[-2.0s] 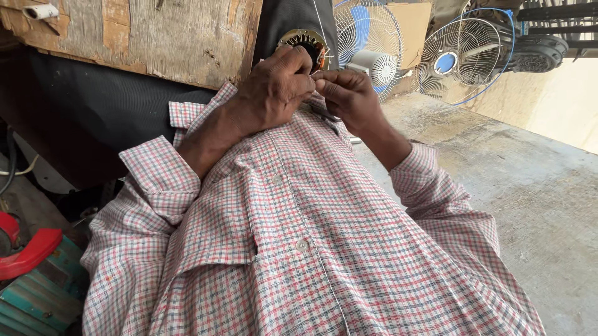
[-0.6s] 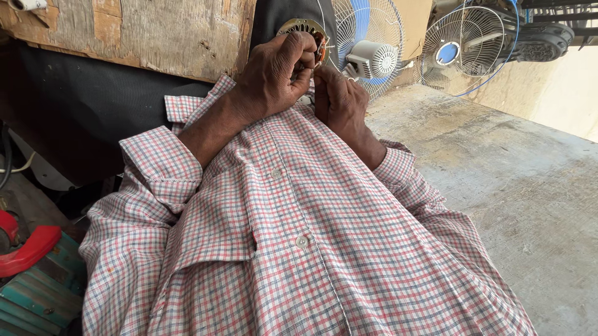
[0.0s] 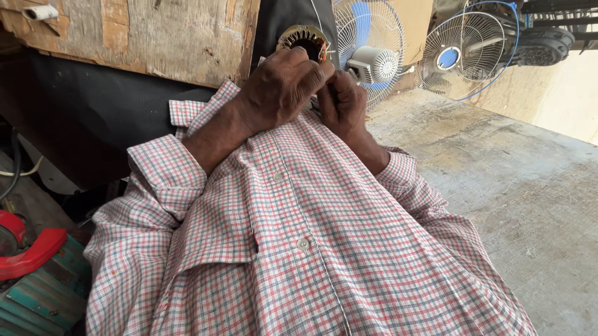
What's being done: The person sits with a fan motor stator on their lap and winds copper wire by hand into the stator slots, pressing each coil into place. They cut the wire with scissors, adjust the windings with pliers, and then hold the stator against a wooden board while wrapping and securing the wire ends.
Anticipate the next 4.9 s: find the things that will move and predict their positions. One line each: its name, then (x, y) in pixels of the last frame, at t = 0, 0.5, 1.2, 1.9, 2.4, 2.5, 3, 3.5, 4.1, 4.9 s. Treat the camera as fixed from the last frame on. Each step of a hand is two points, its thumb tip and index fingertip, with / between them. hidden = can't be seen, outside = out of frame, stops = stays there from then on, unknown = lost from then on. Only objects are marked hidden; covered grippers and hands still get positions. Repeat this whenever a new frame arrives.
left hand: (314, 82)/(334, 62) (314, 81)/(310, 74) (314, 85)/(310, 75) (312, 94)/(304, 94) (312, 74)/(318, 50) (316, 69)/(319, 50) (317, 67)/(316, 57) (314, 83)/(317, 59) (304, 81)/(310, 79) (295, 76)/(299, 68)
right hand: (318, 79)/(324, 87) (319, 80)/(318, 79) (319, 80)/(318, 79) (319, 86)/(310, 80) (321, 83)/(319, 77) (321, 81)/(320, 75) (320, 78)/(324, 71) (324, 81)/(320, 84) (314, 92)/(321, 82) (329, 131)/(324, 106)

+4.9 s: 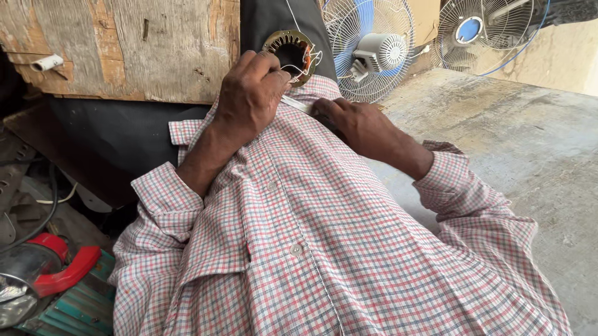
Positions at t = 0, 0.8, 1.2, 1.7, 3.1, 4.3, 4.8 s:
metal scissors with dark handles: (310, 111) (339, 105) (339, 106) (325, 101) (328, 97) (307, 72) (293, 67)
length of white string: (292, 16) (297, 18) (302, 19) outside outside (294, 1) (292, 0)
left hand: (286, 80)/(289, 71) (288, 88)/(287, 84) (293, 83)/(289, 85) (293, 90)/(295, 84) (291, 85)/(292, 85) (299, 76)/(295, 78) (301, 70)/(296, 73)
right hand: (331, 129)/(323, 104) (353, 127)/(350, 98) (349, 131)/(349, 101) (338, 118)/(335, 97) (347, 114)/(343, 93) (323, 103)/(304, 74) (321, 99)/(306, 69)

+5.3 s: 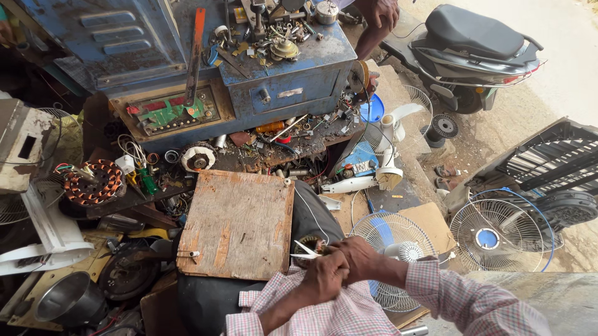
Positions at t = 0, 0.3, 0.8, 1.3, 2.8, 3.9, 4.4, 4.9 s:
round metal motor stator with copper coils: (310, 249) (315, 248) (312, 251) (296, 221) (312, 231) (324, 261) (345, 258) (343, 260)
metal scissors with dark handles: (316, 256) (327, 260) (327, 261) (327, 263) (310, 237) stops
left hand: (340, 264)/(336, 266) (308, 234)/(298, 218) (318, 271)/(312, 260) (293, 245)/(292, 233) (296, 260)/(288, 241) (305, 256)/(301, 246) (335, 289)/(337, 268) (343, 296)/(341, 271)
right hand: (341, 279)/(332, 257) (344, 284)/(335, 258) (347, 286)/(363, 270) (340, 287)/(342, 280) (327, 246)/(314, 211) (324, 263)/(309, 238) (362, 252)/(325, 237) (354, 256)/(326, 227)

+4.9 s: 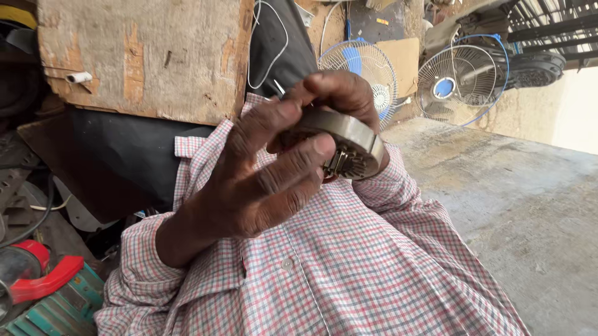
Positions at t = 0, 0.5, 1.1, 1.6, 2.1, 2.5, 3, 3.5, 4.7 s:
round metal motor stator with copper coils: (332, 143) (321, 140) (304, 135) (294, 124) (291, 122) (290, 117) (294, 105) (274, 105) (255, 115)
left hand: (317, 181)/(325, 158) (319, 163)/(325, 150) (287, 157)/(277, 152) (278, 148)/(273, 138) (267, 143)/(267, 129) (271, 138)/(265, 124) (269, 135)/(263, 103) (254, 90)/(258, 76) (250, 117)/(268, 105)
right hand: (354, 144)/(317, 86) (326, 133)/(329, 68) (312, 172)/(288, 127) (292, 121)/(270, 116) (293, 114)/(270, 99) (285, 110)/(266, 95) (286, 101)/(268, 97) (292, 111)/(278, 94) (284, 156)/(274, 137)

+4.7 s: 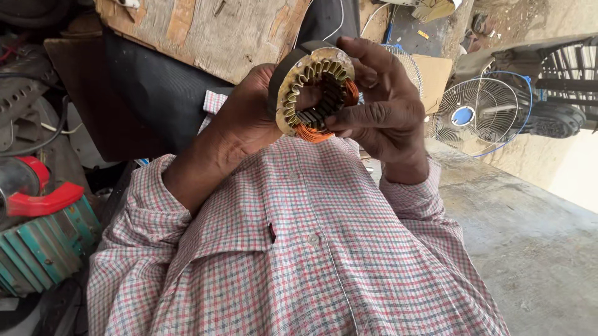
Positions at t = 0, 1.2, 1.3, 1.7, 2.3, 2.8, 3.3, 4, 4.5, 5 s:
round metal motor stator with copper coils: (313, 91) (313, 120) (314, 126) (318, 108) (314, 128) (325, 154) (330, 133) (350, 11) hidden hidden
square plywood board with white pegs: (210, 28) (210, 28) (210, 28) (210, 28) (210, 28) (210, 28) (210, 28) (210, 28) (210, 28) outside
left hand: (307, 93)/(324, 85) (320, 127)/(328, 94) (318, 123)/(324, 99) (311, 89)/(317, 71) (304, 118)/(304, 108) (305, 141)/(295, 138) (309, 128)/(298, 103) (326, 87)/outside (137, 3)/outside outside
right hand: (333, 141)/(330, 119) (308, 169)/(313, 153) (305, 169)/(310, 154) (331, 165)/(346, 110) (335, 119)/(328, 84) (328, 148)/(320, 121) (331, 116)/(325, 97) (369, 22)/outside unknown

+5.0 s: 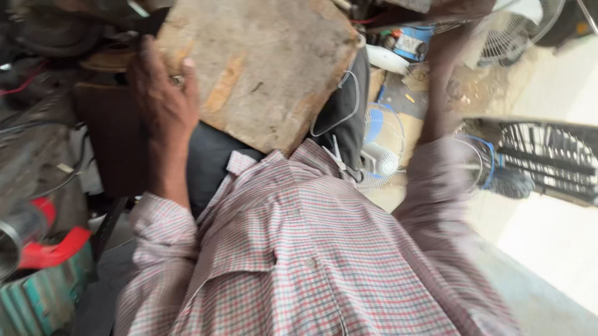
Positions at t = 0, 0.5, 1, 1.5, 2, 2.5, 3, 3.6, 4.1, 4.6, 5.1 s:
square plywood board with white pegs: (254, 67) (266, 70) (270, 65) (275, 69) (274, 66) (269, 53) (297, 76) (284, 43) (286, 55) (299, 66) (283, 63)
blue-handled pliers: outside outside outside outside outside outside outside hidden hidden (352, 4) (325, 51)
left hand: (189, 62)/(149, 37) (176, 70)/(152, 45) (178, 65)/(151, 41) (184, 67)/(152, 40) (186, 66)/(154, 38) (195, 65)/(131, 9) outside outside outside (330, 33)/(336, 7) (313, 62)/(310, 32)
right hand: outside (346, 35)/(353, 27) (340, 54)/(354, 34) (359, 51)/(365, 43) (357, 50)/(363, 43) (357, 49)/(363, 43) (351, 55)/(362, 41) (347, 58)/(364, 38) (348, 52)/(367, 33) (352, 55)/(364, 40) (351, 50)/(365, 35)

